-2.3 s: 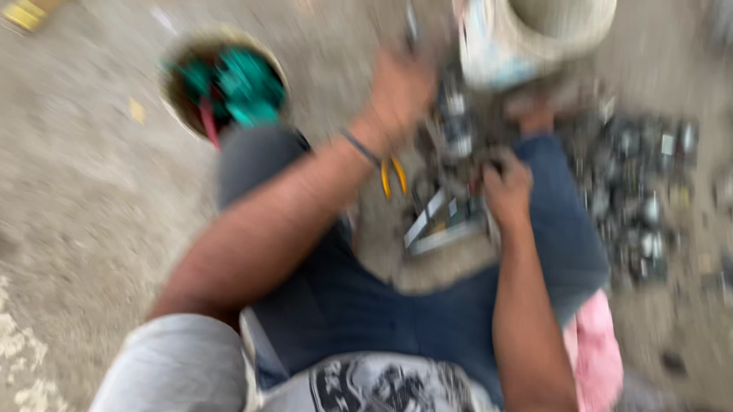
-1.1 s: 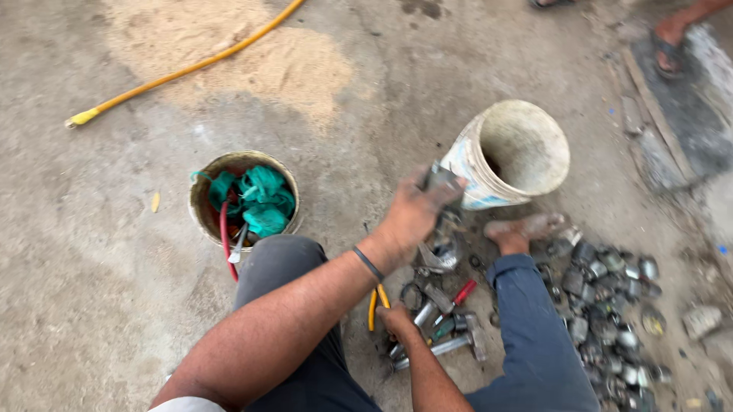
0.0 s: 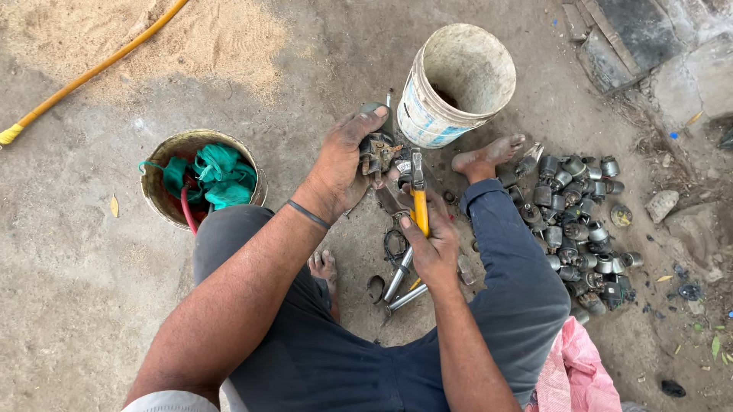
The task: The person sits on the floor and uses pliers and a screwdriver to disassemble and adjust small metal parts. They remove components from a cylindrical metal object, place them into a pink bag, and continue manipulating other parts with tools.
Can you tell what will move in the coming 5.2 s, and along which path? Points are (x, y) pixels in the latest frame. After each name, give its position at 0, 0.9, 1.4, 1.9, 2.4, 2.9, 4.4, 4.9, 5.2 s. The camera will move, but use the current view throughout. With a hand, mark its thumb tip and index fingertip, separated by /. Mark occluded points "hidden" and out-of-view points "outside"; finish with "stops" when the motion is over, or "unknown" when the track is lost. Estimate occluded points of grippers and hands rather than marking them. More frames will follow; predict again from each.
dark cylindrical metal solenoid with two studs: (378, 151) (392, 173) (381, 167) (380, 178) (386, 175) (389, 185) (416, 178) (435, 168) (416, 163)
yellow-handled pliers: (419, 197) (421, 214) (434, 215) (426, 215) (428, 220) (433, 224) (467, 225) (456, 224) (473, 224)
left hand: (382, 108)/(389, 119) (404, 128)/(404, 135) (403, 131)/(393, 139) (401, 134)/(400, 154) (402, 139)/(395, 154) (408, 143)/(402, 158) (419, 141)/(422, 147) (437, 207)/(435, 141) (430, 192)/(424, 144)
right hand: (404, 218)/(406, 200) (407, 225)/(413, 221) (430, 221)/(443, 213) (412, 234)/(424, 228) (409, 239)/(415, 234) (412, 246)/(416, 244) (436, 236)/(437, 228) (435, 244)/(430, 245) (451, 234)/(461, 229)

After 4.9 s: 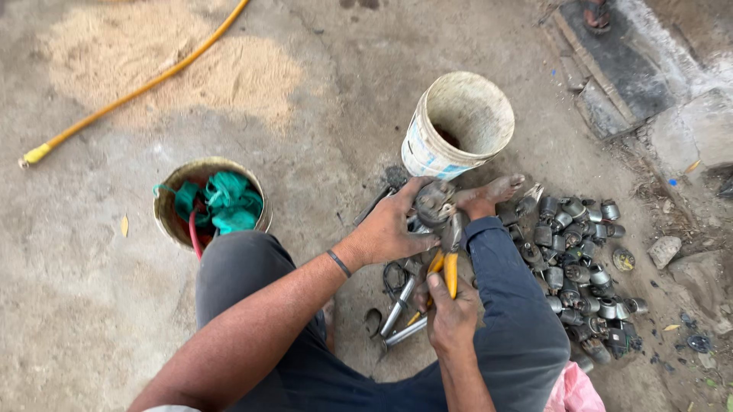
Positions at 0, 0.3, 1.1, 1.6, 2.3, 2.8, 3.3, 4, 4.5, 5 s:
dark cylindrical metal solenoid with two studs: (433, 204) (414, 198) (417, 198) (427, 212) (414, 204) (405, 193) (409, 201) (428, 217) (428, 235) (432, 244)
yellow-handled pliers: (448, 259) (458, 259) (444, 258) (465, 255) (445, 252) (435, 279) (517, 259) (369, 302) (363, 308) (363, 308)
left hand: (433, 241)/(434, 179) (427, 227)/(422, 181) (423, 231)/(423, 188) (436, 244)/(436, 218) (416, 231)/(409, 186) (435, 234)/(425, 181) (427, 237)/(419, 187) (437, 245)/(442, 196) (412, 251)/(438, 210) (408, 241)/(441, 214)
right hand: (432, 279)/(428, 279) (448, 269)/(458, 265) (422, 271)/(427, 267) (453, 255)/(466, 266) (428, 266)/(438, 261) (449, 308)/(429, 337) (486, 242)/(487, 231) (368, 318)/(374, 309) (414, 252)/(408, 242) (431, 252)/(438, 236)

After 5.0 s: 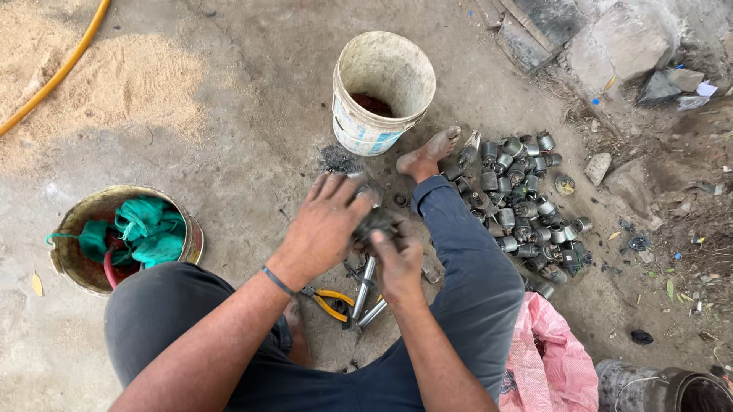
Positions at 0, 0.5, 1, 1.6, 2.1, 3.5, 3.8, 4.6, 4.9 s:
dark cylindrical metal solenoid with two studs: (372, 223) (311, 198) (306, 191) (312, 197) (272, 179) (261, 155) (271, 160) (277, 151) (287, 154)
red-handled screwdriver: (397, 234) (399, 235) (401, 236) (402, 227) (400, 216) (321, 257) (324, 256) (333, 248) (340, 234)
left hand: (346, 227)/(372, 192) (326, 191)/(331, 171) (312, 167)/(314, 162) (309, 166)/(324, 172) (267, 145)/(272, 146) (228, 125)/(266, 125) (241, 128)/(274, 131) (278, 123)/(278, 121) (304, 129)/(288, 126)
right hand: (374, 232)/(380, 212) (353, 231)/(358, 210) (387, 231)/(402, 234) (391, 231)/(408, 232) (391, 208)/(402, 206) (323, 266)/(318, 228) (324, 261)/(316, 226) (336, 246)/(324, 222) (332, 244)/(337, 223)

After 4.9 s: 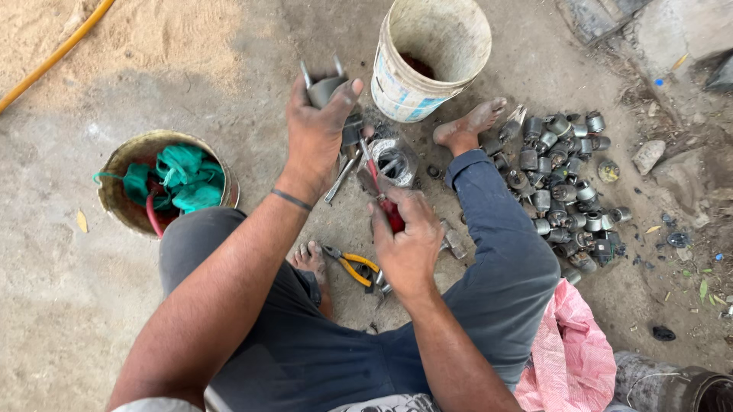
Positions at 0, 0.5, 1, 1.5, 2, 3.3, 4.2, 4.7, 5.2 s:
dark cylindrical metal solenoid with two studs: (336, 111) (311, 110) (317, 115) (322, 119) (318, 118) (315, 121) (316, 126) (314, 127) (309, 126)
red-handled screwdriver: (383, 199) (383, 189) (399, 186) (402, 193) (401, 196) (397, 197) (399, 198) (398, 199) (392, 192)
left hand: (357, 84)/(339, 80) (321, 83)/(307, 87) (325, 94)/(309, 97) (327, 95)/(316, 99) (321, 93)/(317, 95) (319, 99)/(310, 100) (316, 102)/(315, 102) (311, 102)/(313, 100) (307, 99)/(310, 100)
right hand: (373, 208)/(381, 187) (415, 199)/(395, 212) (418, 214)/(427, 196) (423, 222)/(443, 208) (421, 225)/(437, 211) (423, 234)/(436, 216) (431, 225)/(430, 212) (434, 219)/(431, 213) (432, 212)/(421, 201)

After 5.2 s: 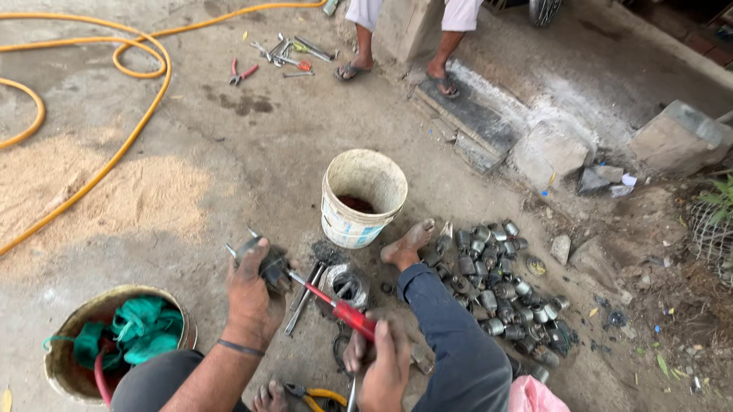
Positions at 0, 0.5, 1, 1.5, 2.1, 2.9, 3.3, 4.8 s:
dark cylindrical metal solenoid with two studs: (265, 262) (261, 265) (266, 263) (268, 262) (269, 267) (281, 266) (288, 266) (337, 296)
red-handled screwdriver: (341, 309) (341, 315) (342, 316) (342, 310) (342, 314) (367, 309) (378, 322) (342, 359)
left hand: (262, 241)/(264, 242) (257, 244)/(264, 245) (260, 242)/(266, 243) (264, 244)/(272, 245) (265, 247)/(270, 247) (273, 243)/(281, 246) (287, 250)/(292, 252) (357, 299)/(344, 272)
right hand: (378, 322)/(368, 314) (373, 338)/(371, 323) (366, 348)/(377, 324) (365, 332)/(373, 317) (368, 340)/(374, 320) (399, 332)/(406, 316) (411, 319)/(406, 312) (355, 324)/(351, 324)

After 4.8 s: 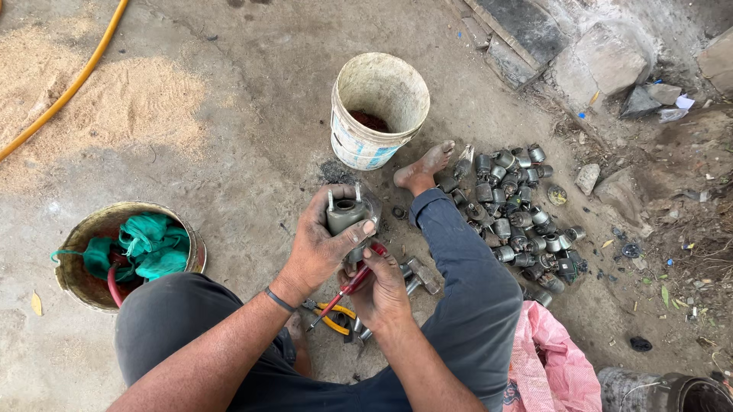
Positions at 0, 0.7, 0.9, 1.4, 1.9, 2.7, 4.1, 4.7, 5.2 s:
dark cylindrical metal solenoid with two studs: (348, 223) (346, 220) (349, 222) (305, 198) (290, 192) (275, 180) stops
red-handled screwdriver: (353, 284) (350, 283) (348, 286) (364, 267) (379, 228) (340, 260) (382, 236) (372, 238) (362, 240)
left hand: (370, 227)/(356, 197) (369, 225)/(356, 196) (371, 226)/(357, 196) (308, 176)/(306, 166) (276, 160)/(292, 165) (256, 149)/(276, 153) (263, 153)/(271, 157) (269, 155)/(277, 158) (269, 155)/(270, 156)
right hand: (367, 251)/(363, 251) (369, 251)/(364, 245) (372, 252)/(366, 247) (371, 238)/(369, 246) (379, 241)/(387, 228) (349, 282)/(347, 248) (416, 259)/(414, 243) (405, 259)/(402, 245) (385, 268)/(391, 251)

